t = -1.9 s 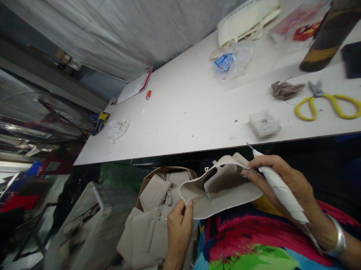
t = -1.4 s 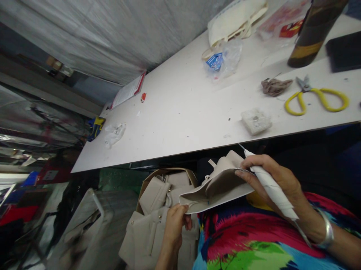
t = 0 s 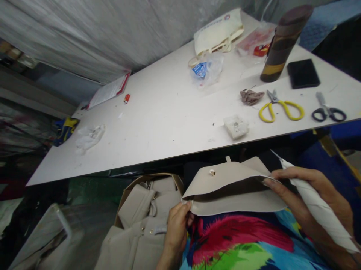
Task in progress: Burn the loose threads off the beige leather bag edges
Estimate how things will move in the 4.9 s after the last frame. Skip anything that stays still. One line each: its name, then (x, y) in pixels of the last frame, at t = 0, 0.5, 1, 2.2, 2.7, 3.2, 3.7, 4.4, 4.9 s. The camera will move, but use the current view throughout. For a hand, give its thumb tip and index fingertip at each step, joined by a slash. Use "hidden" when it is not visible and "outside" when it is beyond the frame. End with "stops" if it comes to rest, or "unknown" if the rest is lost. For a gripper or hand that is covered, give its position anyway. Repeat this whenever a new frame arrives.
left hand: (191, 202)/(191, 213) (192, 218)/(193, 228) (194, 212)/(192, 223) (190, 207)/(191, 216) (204, 195)/(204, 204) unknown
right hand: (267, 180)/(277, 175) (262, 181)/(271, 176) (261, 181)/(269, 174) (262, 178)/(270, 173) (302, 166)/(311, 164) outside outside outside outside

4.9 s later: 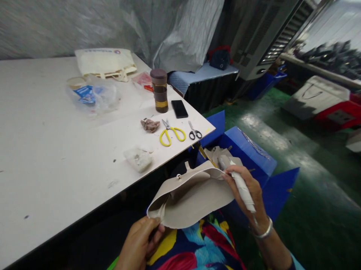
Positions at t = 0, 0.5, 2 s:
left hand: (163, 215)/(162, 233) (164, 212)/(164, 228) (178, 217)/(182, 215)
right hand: (225, 176)/(227, 173) (225, 175)/(225, 171) (186, 210)/(178, 203)

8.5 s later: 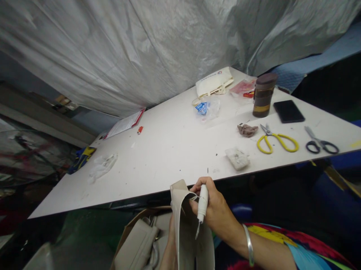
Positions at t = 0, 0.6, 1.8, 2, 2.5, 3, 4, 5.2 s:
right hand: (193, 202)/(195, 190) (202, 194)/(203, 186) (262, 152)/(252, 151) (267, 152)/(262, 154) (258, 153)/(257, 155) (251, 152)/(251, 155) (256, 150)/(256, 160) (261, 158)/(259, 167)

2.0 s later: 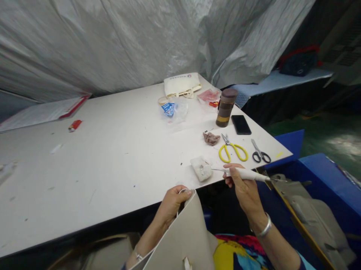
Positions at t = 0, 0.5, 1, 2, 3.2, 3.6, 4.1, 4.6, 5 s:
left hand: (195, 192)/(189, 196) (202, 194)/(194, 197) (205, 187)/(201, 192) (215, 192)/(213, 197) (213, 192)/(210, 197) (207, 186)/(201, 189) (207, 187)/(201, 188) (210, 193)/(206, 193) (213, 193)/(208, 193)
right hand: (231, 167)/(225, 168) (222, 168)/(220, 169) (216, 166)/(216, 168) (221, 166)/(220, 175) (225, 173)/(222, 182) (218, 162)/(218, 168) (212, 167)/(212, 169) (217, 165)/(218, 176) (213, 170)/(217, 179)

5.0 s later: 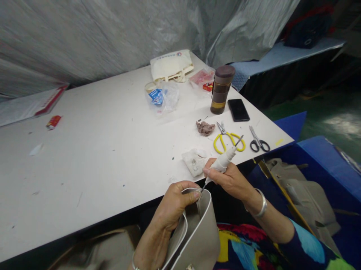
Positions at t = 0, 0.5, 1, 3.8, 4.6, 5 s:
left hand: (204, 194)/(200, 191) (205, 192)/(198, 191) (214, 200)/(207, 198) outside outside outside
right hand: (204, 169)/(209, 178) (209, 180)/(211, 186) (209, 175)/(215, 184) (194, 222)/(190, 213) (153, 228)/(143, 227) (171, 217)/(160, 218)

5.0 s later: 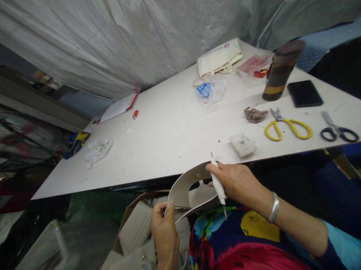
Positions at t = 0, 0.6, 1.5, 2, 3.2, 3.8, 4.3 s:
left hand: (172, 201)/(170, 206) (175, 202)/(173, 206) (149, 208)/(143, 206) (206, 191)/(217, 180) (197, 160)/(196, 165) (245, 165)/(242, 169) (245, 163)/(243, 166)
right hand: (221, 177)/(212, 174) (231, 191)/(220, 188) (217, 206)/(210, 205) (211, 189)/(211, 178) (287, 150)/(271, 146) (264, 143)/(264, 143) (259, 142)/(259, 142)

